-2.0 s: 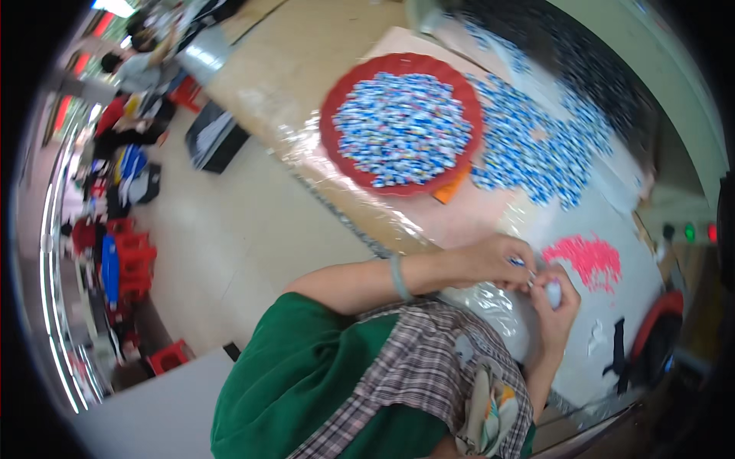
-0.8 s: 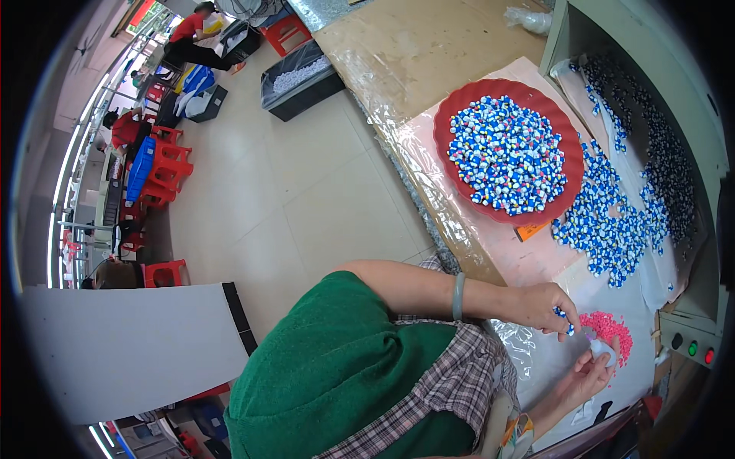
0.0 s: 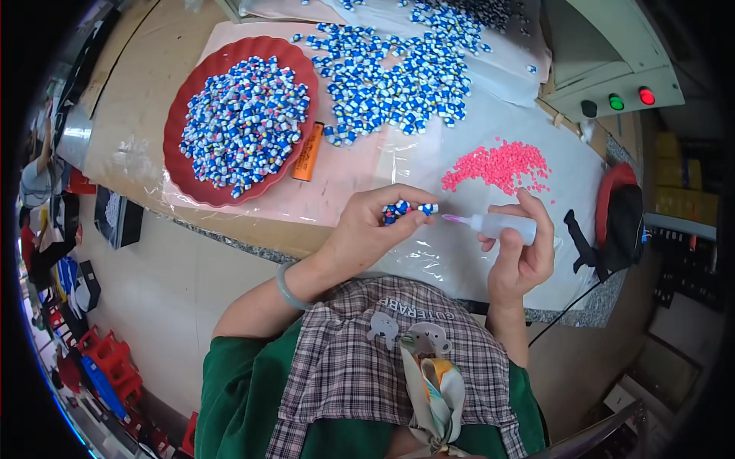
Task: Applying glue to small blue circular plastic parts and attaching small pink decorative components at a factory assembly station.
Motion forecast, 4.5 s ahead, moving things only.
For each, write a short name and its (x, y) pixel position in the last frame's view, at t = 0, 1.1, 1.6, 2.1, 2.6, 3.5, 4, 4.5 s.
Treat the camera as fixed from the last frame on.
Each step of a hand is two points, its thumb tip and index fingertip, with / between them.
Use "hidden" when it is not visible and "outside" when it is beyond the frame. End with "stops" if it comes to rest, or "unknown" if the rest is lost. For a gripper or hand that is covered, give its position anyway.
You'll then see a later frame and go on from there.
translucent glue bottle with purple nozzle: (503, 227) (494, 232) (515, 215) (478, 204) (467, 199) (463, 218) (460, 216) (479, 208)
handful of blue and white plastic parts: (395, 211) (398, 216) (389, 209) (375, 206) (365, 204) (402, 222) (398, 215) (377, 145)
left hand: (421, 218)/(433, 204) (421, 220)/(435, 206) (414, 213)/(427, 200) (399, 208)/(410, 194) (389, 206)/(401, 190) (415, 224)/(429, 210) (419, 218)/(430, 204) (409, 139)/(413, 145)
right hand: (513, 226)/(523, 188) (482, 231)/(507, 199) (519, 210)/(522, 186) (464, 198)/(474, 185) (459, 196)/(465, 189) (433, 220)/(444, 212) (433, 212)/(446, 201) (454, 203)/(458, 202)

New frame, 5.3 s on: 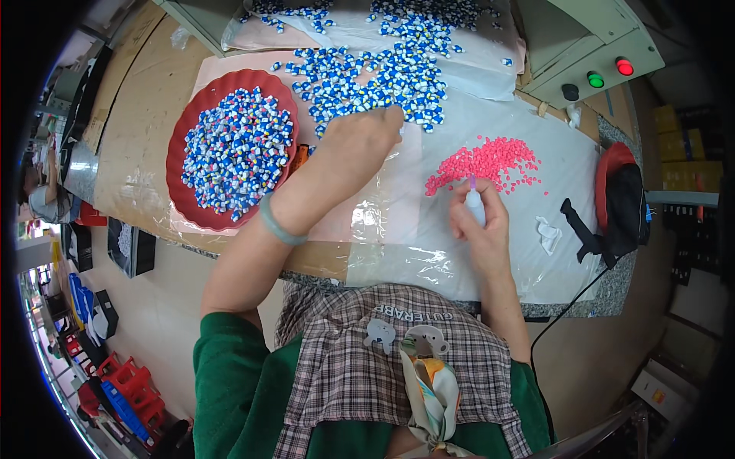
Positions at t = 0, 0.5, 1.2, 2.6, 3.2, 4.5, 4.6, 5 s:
translucent glue bottle with purple nozzle: (474, 205) (499, 209) (482, 230) (471, 196) (461, 194) (458, 188) (461, 187) (471, 209)
handful of blue and white plastic parts: (364, 189) (368, 209) (379, 225) (370, 224) (365, 227) (361, 227) (361, 227) (382, 226)
small blue and white plastic part: hidden (404, 209) (415, 218) (405, 217) (400, 220) (396, 221) (396, 221) (420, 216)
left hand: (388, 138)/(388, 132) (401, 212)/(409, 204) (409, 225)/(418, 210) (399, 222)/(410, 208) (393, 225)/(404, 211) (388, 224)/(400, 211) (388, 224)/(400, 211) (411, 223)/(421, 207)
right hand: (457, 204)/(461, 193) (491, 207)/(498, 189) (477, 227)/(495, 192) (464, 195)/(465, 183) (463, 199)/(457, 181) (454, 189)/(459, 178) (459, 189)/(463, 177) (445, 215)/(447, 218)

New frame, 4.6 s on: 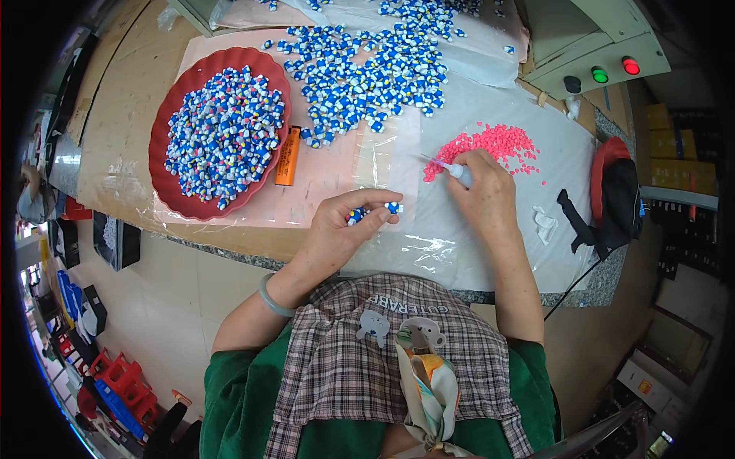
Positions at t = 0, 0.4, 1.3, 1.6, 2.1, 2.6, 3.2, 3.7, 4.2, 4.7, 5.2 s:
translucent glue bottle with purple nozzle: (459, 174) (472, 198) (458, 206) (454, 210) (484, 206) (484, 206) (477, 209) (477, 210) (477, 211) (474, 211) (507, 208)
handful of blue and white plastic parts: (356, 215) (379, 213) (388, 217) (386, 221) (245, 157) hidden hidden hidden hidden hidden hidden
small blue and white plastic part: (393, 208) (419, 203) (421, 206) (415, 205) hidden hidden hidden hidden hidden hidden hidden
small blue and white plastic part: hidden hidden hidden hidden hidden hidden hidden (351, 175) (363, 192) (376, 189) (407, 212)
left hand: (385, 211)/(397, 197) (410, 211)/(420, 194) (418, 216)/(424, 196) (412, 212)/(419, 192) (266, 139)/(265, 118) (348, 151)/(353, 112) (384, 147)/(392, 105) (334, 172)/(358, 158) (345, 190)/(360, 178) (371, 196)/(376, 186) (398, 214)/(408, 205)
right hand: (457, 176)/(461, 164) (446, 203)/(447, 205) (431, 202)/(432, 205) (424, 202)/(430, 204) (458, 198)/(460, 197) (458, 200)/(462, 202) (450, 204)/(454, 204) (451, 206)/(455, 206) (450, 207)/(455, 202) (469, 210)/(469, 189) (490, 213)/(507, 190)

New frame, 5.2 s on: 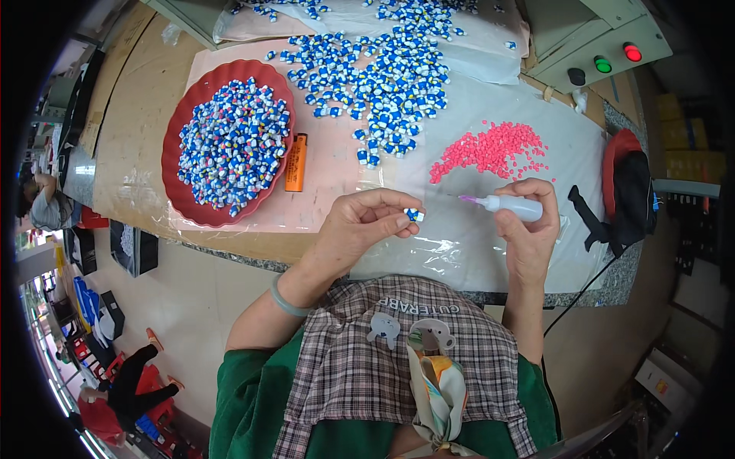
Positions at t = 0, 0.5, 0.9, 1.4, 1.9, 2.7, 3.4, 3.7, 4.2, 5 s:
translucent glue bottle with purple nozzle: (514, 207) (504, 222) (498, 231) (490, 233) (503, 221) (487, 195) (455, 186) (452, 185) (478, 194) (455, 219)
left hand: (405, 216)/(415, 207) (414, 226)/(420, 207) (419, 228)/(422, 210) (419, 231)/(423, 211) (414, 228)/(417, 210) (406, 227)/(411, 212) unknown
right hand: (497, 213)/(513, 188) (505, 222)/(515, 180) (485, 234)/(508, 194) (470, 238)/(501, 195) (500, 217)/(509, 186) (469, 200)/(476, 177) (450, 188)/(448, 173) (446, 184)/(445, 172) (452, 200)/(452, 198) (427, 223)/(434, 203)

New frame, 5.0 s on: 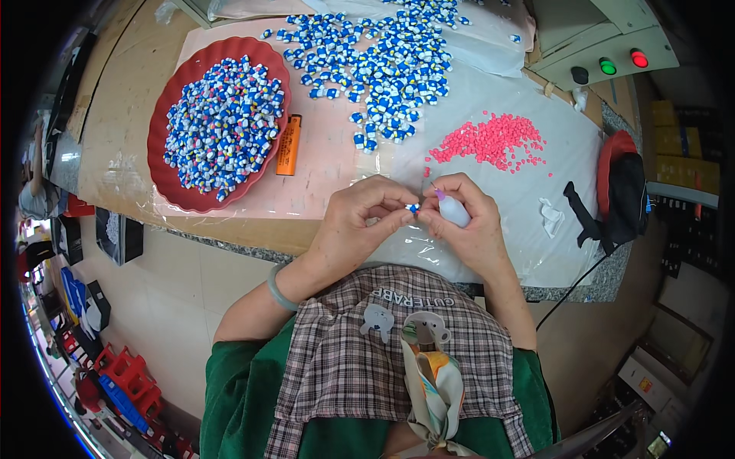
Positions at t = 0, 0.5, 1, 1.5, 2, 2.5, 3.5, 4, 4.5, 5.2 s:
translucent glue bottle with purple nozzle: (452, 209) (449, 207) (480, 213) (554, 214) (501, 218) (484, 217) (469, 239) (466, 234) (528, 226) (535, 221)
crumpled white tissue: (550, 217) (550, 217) (550, 217) (545, 208) (462, 237) (439, 202) (375, 144) (424, 201) (502, 216) hidden
small blue and white plastic part: (412, 208) (414, 211) (333, 165) hidden hidden hidden hidden hidden hidden hidden
left hand: (407, 216)/(414, 199) (407, 217)/(415, 202) (324, 171)/(330, 158) (305, 140)/(310, 116) (458, 227)/(460, 207) (435, 202)/(436, 196) (375, 157)/(379, 149) (407, 195)/(411, 188) (413, 205)/(419, 195) (369, 165)/(378, 151)
right hand: (423, 212)/(431, 192) (421, 212)/(428, 190) (451, 216)/(463, 198) (548, 213)/(554, 209) (465, 212)/(479, 207) (469, 209)/(475, 198) (455, 237)/(444, 223) (456, 229)/(442, 218) (503, 218)/(512, 210) (523, 215)/(539, 191)

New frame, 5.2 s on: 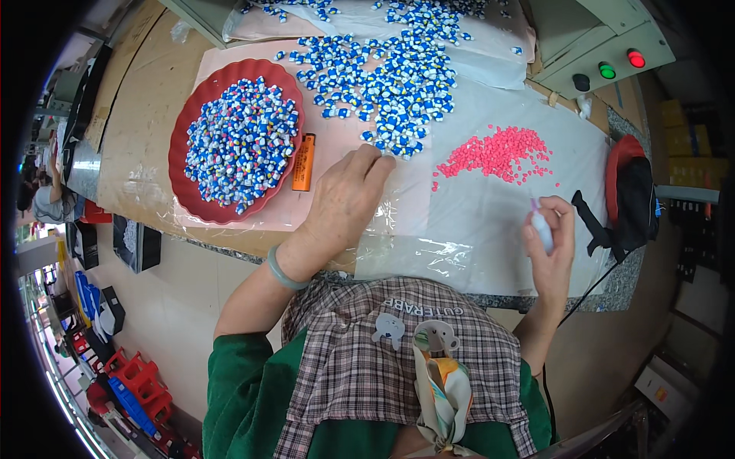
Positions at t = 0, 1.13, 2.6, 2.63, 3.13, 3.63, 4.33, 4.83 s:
translucent glue bottle with purple nozzle: (541, 231) (499, 232) (490, 204) (485, 203) (448, 197) (450, 206) (446, 205) (442, 225)
small blue and white plastic part: hidden (426, 217) (401, 208) (397, 206) (375, 203) (366, 198) (358, 204) (403, 220)
left hand: (379, 181)/(388, 167) (418, 222)/(423, 209) (395, 214)/(402, 197) (391, 214)/(399, 196) (368, 208)/(375, 192) (358, 203)/(365, 187) (352, 209)/(358, 192) (401, 227)/(406, 211)
right hand: (529, 225)/(544, 201) (491, 233)/(512, 196) (471, 210)/(486, 190) (466, 209)/(480, 190) (440, 195)/(446, 184) (437, 205)/(441, 193) (434, 207)/(436, 196) (419, 230)/(425, 220)

